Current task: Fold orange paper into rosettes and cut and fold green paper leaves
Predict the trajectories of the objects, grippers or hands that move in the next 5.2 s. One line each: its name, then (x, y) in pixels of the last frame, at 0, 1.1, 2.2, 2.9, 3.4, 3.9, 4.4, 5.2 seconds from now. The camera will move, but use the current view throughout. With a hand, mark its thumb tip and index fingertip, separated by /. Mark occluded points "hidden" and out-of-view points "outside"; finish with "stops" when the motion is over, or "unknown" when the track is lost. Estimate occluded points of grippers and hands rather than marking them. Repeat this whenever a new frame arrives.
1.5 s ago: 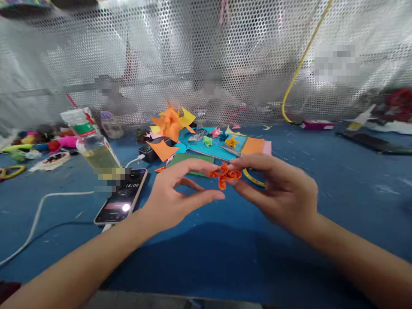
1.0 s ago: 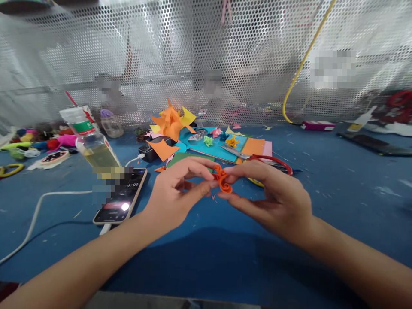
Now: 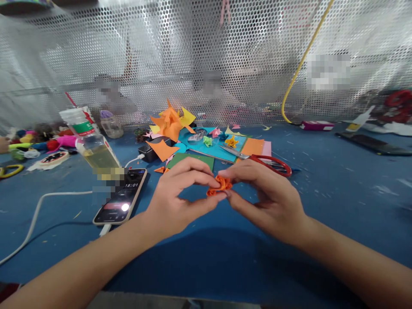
left hand: (221, 195)/(221, 188) (216, 191)/(219, 176) (218, 185)/(219, 173) (218, 185)/(221, 174) (217, 177)/(215, 162) (219, 178)/(221, 175) (217, 175)/(223, 172) (222, 184)/(224, 177)
right hand: (227, 191)/(219, 179) (224, 182)/(225, 186) (222, 178)/(222, 182) (223, 175)/(226, 184) stops

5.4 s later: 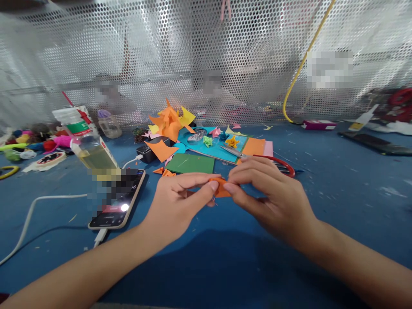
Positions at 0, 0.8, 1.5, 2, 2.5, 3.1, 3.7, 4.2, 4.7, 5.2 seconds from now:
orange paper rosette: (221, 187) (221, 185) (223, 187) (222, 191) (222, 191) (224, 193) (226, 196) (220, 188) (219, 188) (221, 191)
left hand: (220, 184)/(224, 179) (219, 181)/(221, 176) (222, 196)/(224, 185) (219, 189)/(226, 189) (218, 188)/(224, 188) (218, 190)/(227, 188) (224, 191)/(226, 191) (217, 185)/(219, 176) (215, 184)/(220, 180) (218, 187)/(223, 185)
right hand: (227, 184)/(231, 195) (227, 183)/(233, 193) (226, 180)/(228, 187) (224, 181)/(227, 190) (224, 182)/(229, 192) (223, 186)/(225, 192) (227, 187)/(227, 194) (224, 184)/(226, 191) (224, 185)/(224, 190) (226, 186)/(227, 192)

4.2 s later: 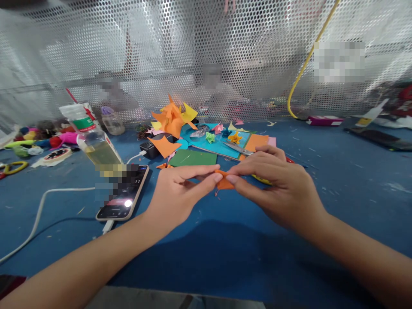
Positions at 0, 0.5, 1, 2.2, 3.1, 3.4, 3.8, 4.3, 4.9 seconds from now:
orange paper rosette: (223, 180) (222, 180) (224, 183) (220, 186) (220, 184) (227, 177) (227, 178) (216, 164) (188, 146)
left hand: (220, 177)/(222, 169) (218, 176)/(223, 172) (221, 179)/(226, 177) (227, 192)/(216, 188) (224, 187)/(226, 182) (222, 186)/(225, 182) (222, 189)/(223, 183) (216, 174)/(211, 170) (189, 149)/(186, 150)
right hand: (228, 176)/(229, 183) (227, 177)/(227, 181) (229, 178)/(230, 184) (225, 185)/(227, 189) (226, 182)/(227, 185) (245, 181)/(241, 181) (239, 184)/(237, 174) (237, 170)/(234, 165) (210, 187)/(206, 184)

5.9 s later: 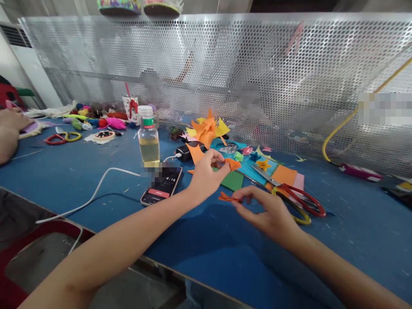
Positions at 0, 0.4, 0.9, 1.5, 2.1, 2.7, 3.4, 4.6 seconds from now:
orange paper rosette: (233, 165) (257, 186) (262, 187) (264, 194) (265, 199) (267, 199) (271, 200) (277, 204)
small folded orange paper petal: (227, 198) (266, 192) (265, 192) (266, 198) (270, 207) (273, 205) (276, 205) (280, 209)
left hand: (230, 165)/(223, 163) (252, 187)/(255, 185) (261, 191)/(262, 182) (265, 198)/(274, 189) (272, 202)/(271, 195) (269, 204)/(268, 197) (275, 202)/(272, 204) (281, 209)/(276, 204)
right hand: (235, 201)/(235, 199) (259, 196)/(269, 186) (259, 196)/(264, 189) (267, 195)/(274, 191) (267, 193)/(273, 203) (270, 192)/(271, 204) (272, 193)/(273, 201) (276, 195)/(275, 204)

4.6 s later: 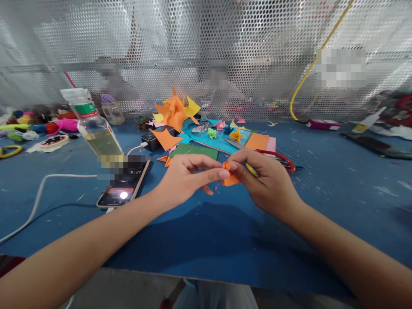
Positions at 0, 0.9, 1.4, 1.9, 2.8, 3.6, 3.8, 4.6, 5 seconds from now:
orange paper rosette: (229, 173) (225, 176) (227, 180) (224, 184) (234, 177) (234, 177) (234, 176) (227, 171) (230, 172)
small folded orange paper petal: (232, 179) (228, 180) (230, 184) (226, 188) (238, 181) hidden hidden hidden hidden
left hand: (230, 178)/(228, 173) (222, 171)/(225, 180) (224, 170)/(231, 176) (224, 176)/(225, 188) (233, 174)/(236, 177) (233, 174)/(240, 174) (237, 185)/(238, 176) (225, 169)/(231, 168) (230, 169)/(233, 170)
right hand: (227, 163)/(229, 173) (228, 167)/(225, 166) (231, 172)/(220, 172) (229, 174)/(227, 176) (227, 166)/(222, 163) (231, 164)/(225, 164) (231, 164)/(227, 165) (228, 163)/(230, 169) (229, 163)/(233, 170)

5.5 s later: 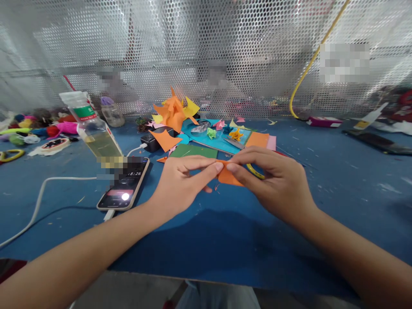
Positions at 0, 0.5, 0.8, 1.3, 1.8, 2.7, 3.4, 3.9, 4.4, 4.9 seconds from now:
orange paper rosette: (227, 173) (225, 175) (222, 172) (218, 173) (223, 170) (219, 175) (217, 161) (222, 162) (223, 164) (225, 167)
left hand: (225, 166)/(230, 166) (227, 177)/(222, 173) (224, 170)/(226, 167) (224, 179)/(214, 176) (223, 172)/(217, 168) (219, 177)/(221, 177) (215, 165)/(213, 163) (217, 169)/(216, 165) (218, 171)/(217, 164) (219, 175)/(221, 170)
right hand: (228, 164)/(227, 171) (228, 170)/(226, 178) (226, 168)/(228, 172) (225, 173)/(222, 178) (229, 166)/(228, 170) (218, 183)/(214, 175) (238, 158)/(226, 151) (238, 169)/(228, 167) (237, 175)/(222, 165) (234, 173)/(223, 166)

